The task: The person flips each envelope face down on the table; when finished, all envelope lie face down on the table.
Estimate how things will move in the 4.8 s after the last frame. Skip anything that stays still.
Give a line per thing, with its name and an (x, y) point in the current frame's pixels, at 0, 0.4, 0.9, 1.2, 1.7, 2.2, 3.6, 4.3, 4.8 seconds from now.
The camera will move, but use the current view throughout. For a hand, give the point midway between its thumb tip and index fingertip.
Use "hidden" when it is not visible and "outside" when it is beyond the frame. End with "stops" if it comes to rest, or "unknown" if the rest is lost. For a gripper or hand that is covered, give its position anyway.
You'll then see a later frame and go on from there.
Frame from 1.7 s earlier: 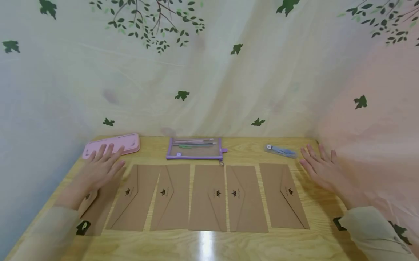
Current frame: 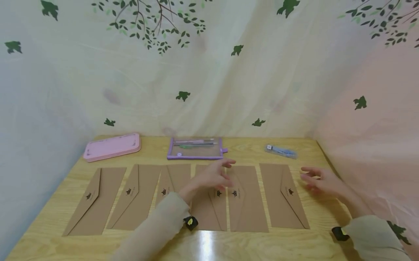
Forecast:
left hand: (236, 173) (250, 182) (260, 184) (261, 184) (267, 184) stops
right hand: (302, 173) (296, 173) (294, 178) stops

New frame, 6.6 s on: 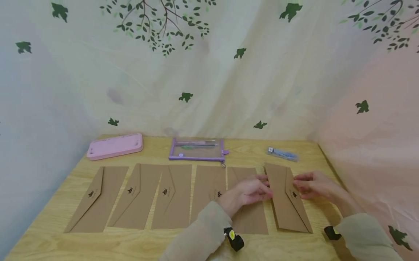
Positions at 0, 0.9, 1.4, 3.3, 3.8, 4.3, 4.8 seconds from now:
brown paper envelope: (287, 197) (292, 194) (294, 195) (295, 200) (297, 202) stops
left hand: (270, 185) (282, 185) (287, 188) (281, 190) stops
right hand: (295, 181) (294, 174) (292, 175) (302, 179) (306, 183) (305, 188) (306, 188)

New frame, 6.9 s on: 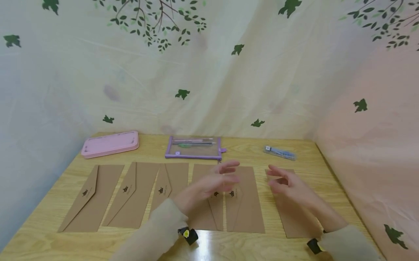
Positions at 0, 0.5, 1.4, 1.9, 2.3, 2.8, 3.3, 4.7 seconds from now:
left hand: (241, 171) (227, 175) (224, 180) (224, 182) (226, 181) (227, 182) (228, 183) (233, 173)
right hand: (269, 174) (261, 181) (258, 183) stops

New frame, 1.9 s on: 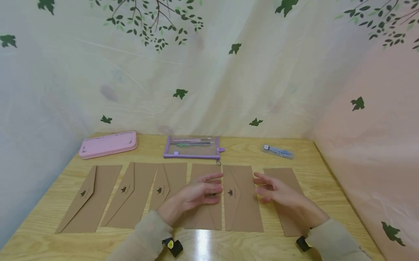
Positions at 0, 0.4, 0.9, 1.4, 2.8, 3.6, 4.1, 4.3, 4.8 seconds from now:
brown paper envelope: (242, 197) (242, 197) (243, 197) (243, 197) (244, 194) (249, 189) stops
left hand: (222, 181) (224, 180) (226, 181) (227, 182) (231, 173) (239, 168) (243, 171) (244, 173) (245, 175)
right hand: (256, 182) (256, 182) (254, 183) (254, 183) (255, 179) (252, 175) stops

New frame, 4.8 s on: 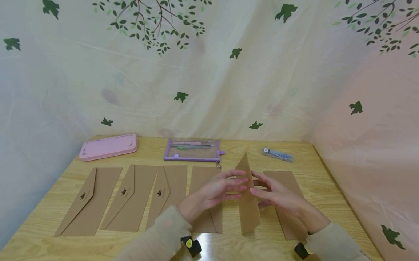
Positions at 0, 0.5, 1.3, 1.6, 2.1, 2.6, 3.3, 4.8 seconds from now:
left hand: (245, 178) (244, 181) (237, 182) (237, 182) (237, 183) (235, 184) (235, 184) (198, 173)
right hand: (251, 180) (253, 182) (261, 187) (262, 188) (262, 191) (262, 191) (262, 191) (232, 175)

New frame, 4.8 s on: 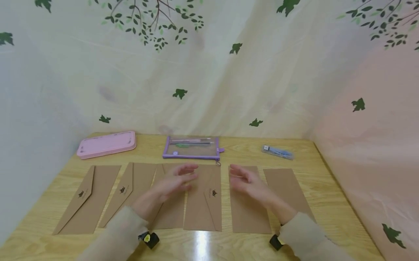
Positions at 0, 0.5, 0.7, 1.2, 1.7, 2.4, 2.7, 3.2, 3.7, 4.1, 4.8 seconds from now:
right hand: (232, 173) (223, 179) stops

